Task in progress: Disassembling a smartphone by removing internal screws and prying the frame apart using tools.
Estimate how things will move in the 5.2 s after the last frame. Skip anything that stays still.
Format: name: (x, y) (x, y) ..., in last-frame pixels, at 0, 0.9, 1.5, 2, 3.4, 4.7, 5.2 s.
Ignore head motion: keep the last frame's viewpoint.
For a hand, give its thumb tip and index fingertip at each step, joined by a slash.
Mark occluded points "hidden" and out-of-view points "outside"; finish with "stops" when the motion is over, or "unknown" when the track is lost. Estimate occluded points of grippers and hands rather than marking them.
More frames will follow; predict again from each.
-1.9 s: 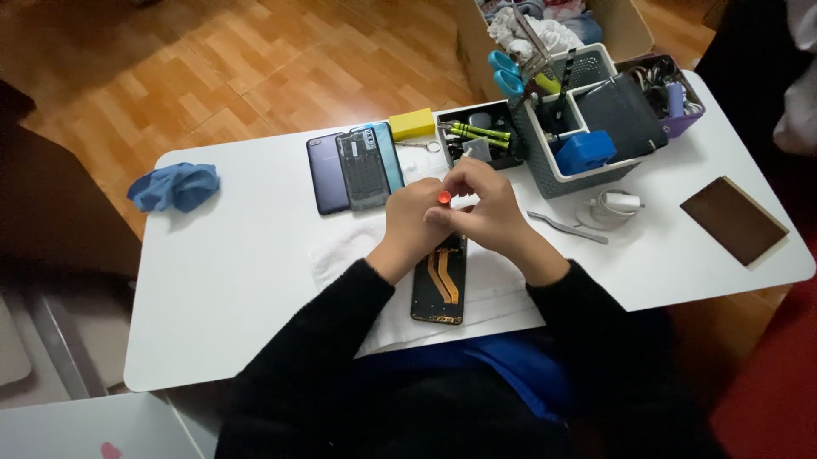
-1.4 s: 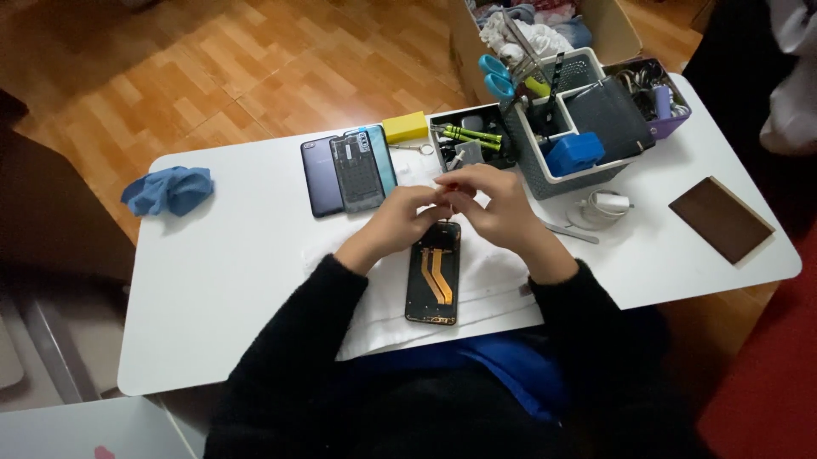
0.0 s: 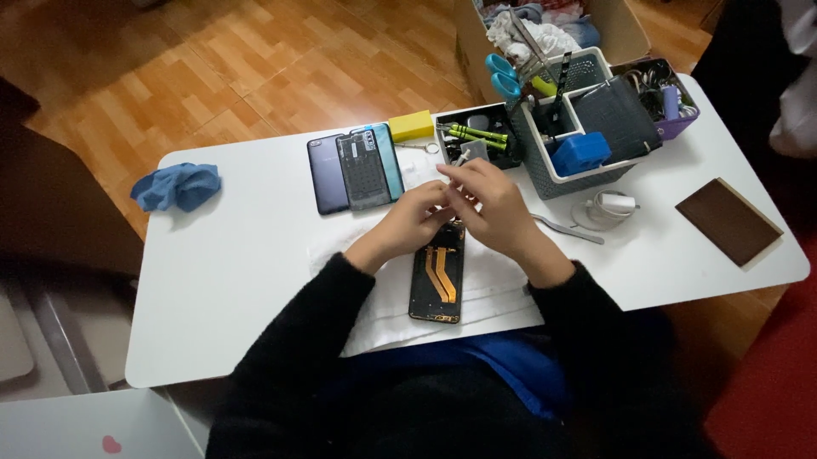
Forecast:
red precision screwdriver: (453, 196) (452, 197) (463, 192) (466, 193) (485, 180) stops
left hand: (456, 212)/(463, 212) (454, 212)/(448, 205) (430, 218)/(436, 210) (430, 214)/(437, 211) (451, 216)/(447, 219) (438, 193)/(437, 196) (451, 190)/(454, 179)
right hand: (445, 188)/(439, 168) (445, 197)/(449, 189) (446, 196)/(445, 168) (460, 199)/(443, 160) (477, 177)/(465, 148) (475, 178)/(463, 150) (474, 181)/(458, 154)

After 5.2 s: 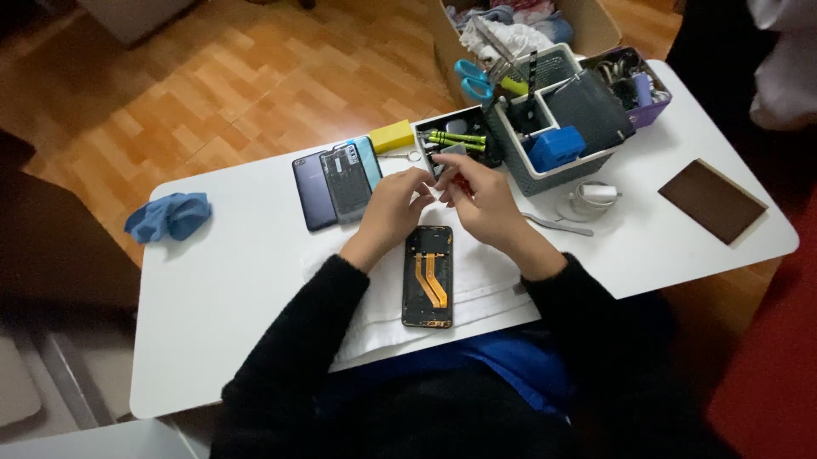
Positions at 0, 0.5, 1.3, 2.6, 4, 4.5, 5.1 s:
red precision screwdriver: (460, 186) (460, 187) (460, 178) (431, 200) hidden hidden (423, 199)
left hand: (433, 194)/(435, 184) (422, 173)/(424, 164) (403, 227)/(409, 215) (413, 236)/(407, 226) (421, 211)/(424, 208) (421, 214)/(421, 209) (435, 272)/(402, 242)
right hand: (453, 184)/(434, 159) (453, 182)/(434, 159) (450, 162)/(450, 182) (420, 194)/(424, 201) (406, 189)/(386, 171) (407, 192)/(387, 174) (420, 198)/(396, 167)

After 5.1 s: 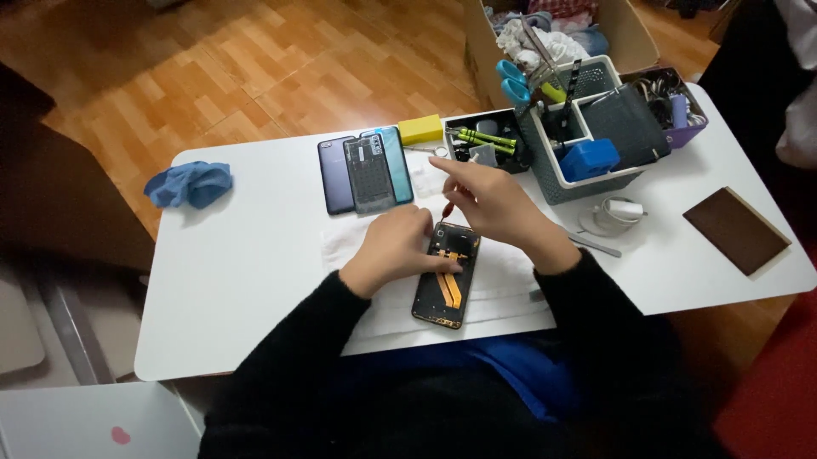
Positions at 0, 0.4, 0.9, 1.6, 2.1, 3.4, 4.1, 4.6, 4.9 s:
left hand: (457, 270)/(426, 236) (453, 270)/(425, 237) (453, 269)/(426, 238) (454, 268)/(428, 237) (455, 269)/(427, 237) (453, 266)/(428, 235) (447, 215)/(448, 197) (452, 218)/(450, 208) (446, 213)/(446, 208)
right hand: (451, 194)/(432, 160) (460, 187)/(442, 174) (463, 181)/(451, 159) (441, 182)/(445, 170) (438, 182)/(441, 173) (440, 185)/(439, 175) (434, 193)/(424, 169) stops

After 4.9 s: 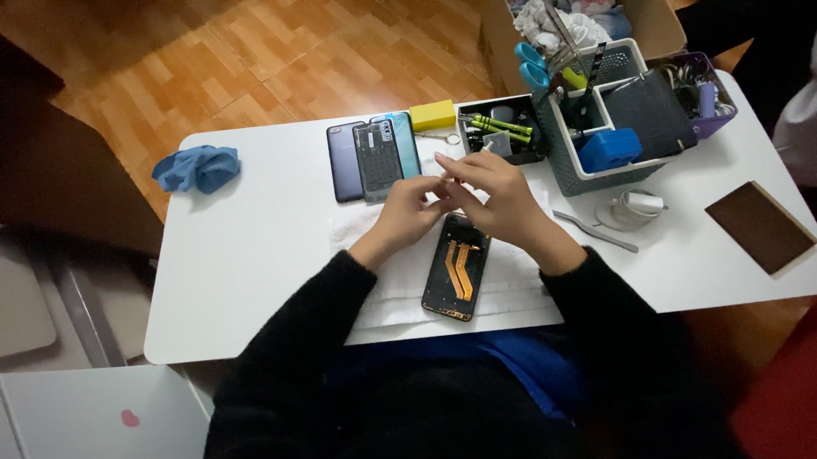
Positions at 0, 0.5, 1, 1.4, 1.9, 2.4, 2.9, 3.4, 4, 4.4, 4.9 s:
red precision screwdriver: (454, 185) (459, 183) (460, 187) (451, 188) (469, 188) (479, 179) (476, 181) (473, 185) (479, 180) stops
left hand: (458, 202)/(458, 196) (457, 202)/(459, 196) (459, 208)/(461, 204) (459, 208)/(451, 196) (455, 210)/(452, 201) (439, 209)/(444, 207) (444, 212)/(446, 210) (446, 213)/(443, 212) (452, 205)/(444, 208) (452, 203)/(442, 209) (441, 198)/(432, 207)
right hand: (448, 183)/(436, 155) (451, 185)/(445, 140) (446, 188)/(450, 179) (440, 192)/(446, 180) (441, 190)/(447, 183) (465, 157)/(459, 166) (461, 161)/(458, 167) (458, 163)/(454, 169) (463, 160)/(460, 164) (467, 155)/(463, 162) (467, 155)/(464, 161)

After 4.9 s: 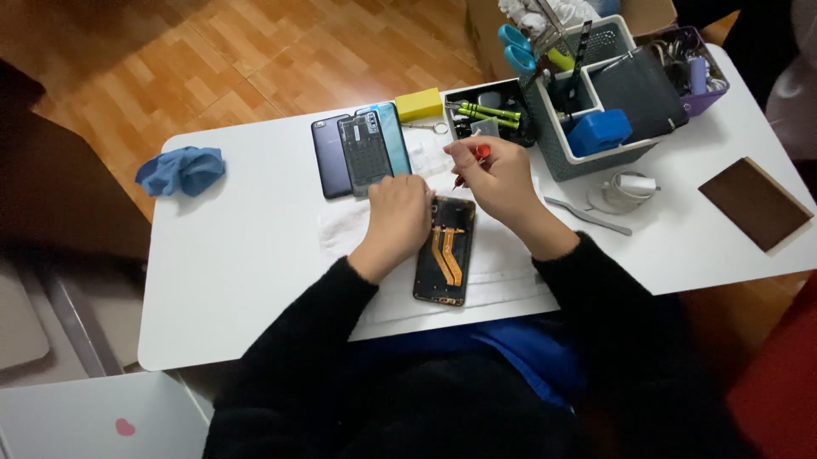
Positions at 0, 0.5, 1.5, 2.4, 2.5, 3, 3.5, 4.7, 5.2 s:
left hand: (429, 191)/(421, 200) (427, 188)/(426, 190) (444, 198)/(434, 199) (434, 184)/(436, 183) (436, 190)/(438, 183) (446, 197)/(444, 194) (447, 193)/(436, 193) (445, 184)/(442, 187) (442, 190)/(447, 189)

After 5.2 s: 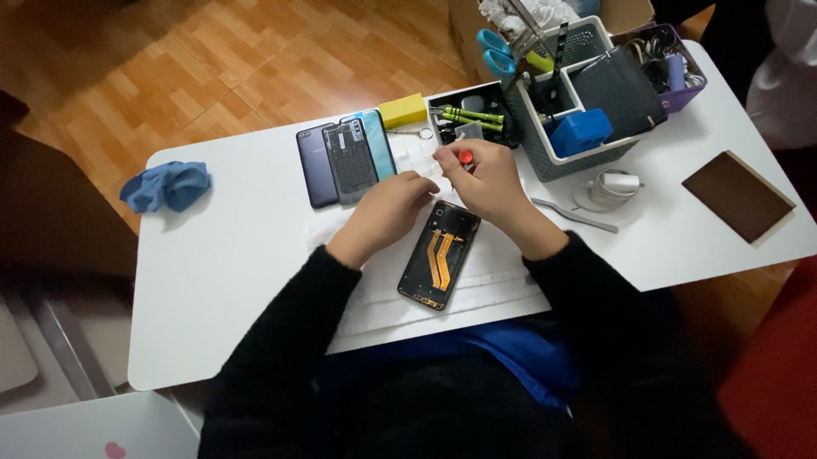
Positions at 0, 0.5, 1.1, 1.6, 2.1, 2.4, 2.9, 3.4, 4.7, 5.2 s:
red precision screwdriver: (461, 167) (461, 168) (470, 160) (467, 162) (455, 176) (448, 181) (445, 186) (441, 190) (437, 182) (434, 187)
left hand: (428, 195)/(433, 194) (435, 198)/(432, 198) (444, 161)/(437, 163) (433, 155)/(434, 161) (418, 199)/(419, 195) (417, 242)/(410, 234) (416, 241)/(409, 233) (420, 232)/(420, 225) (438, 211)/(430, 204) (441, 206)/(439, 201)
right hand: (440, 145)/(440, 156) (438, 148)/(438, 158) (451, 137)/(449, 146) (446, 142)/(444, 151) (436, 152)/(436, 161) (430, 156)/(427, 168) (423, 165)/(423, 171) (424, 189)/(411, 168) (427, 181)/(427, 161) (419, 184)/(405, 171)

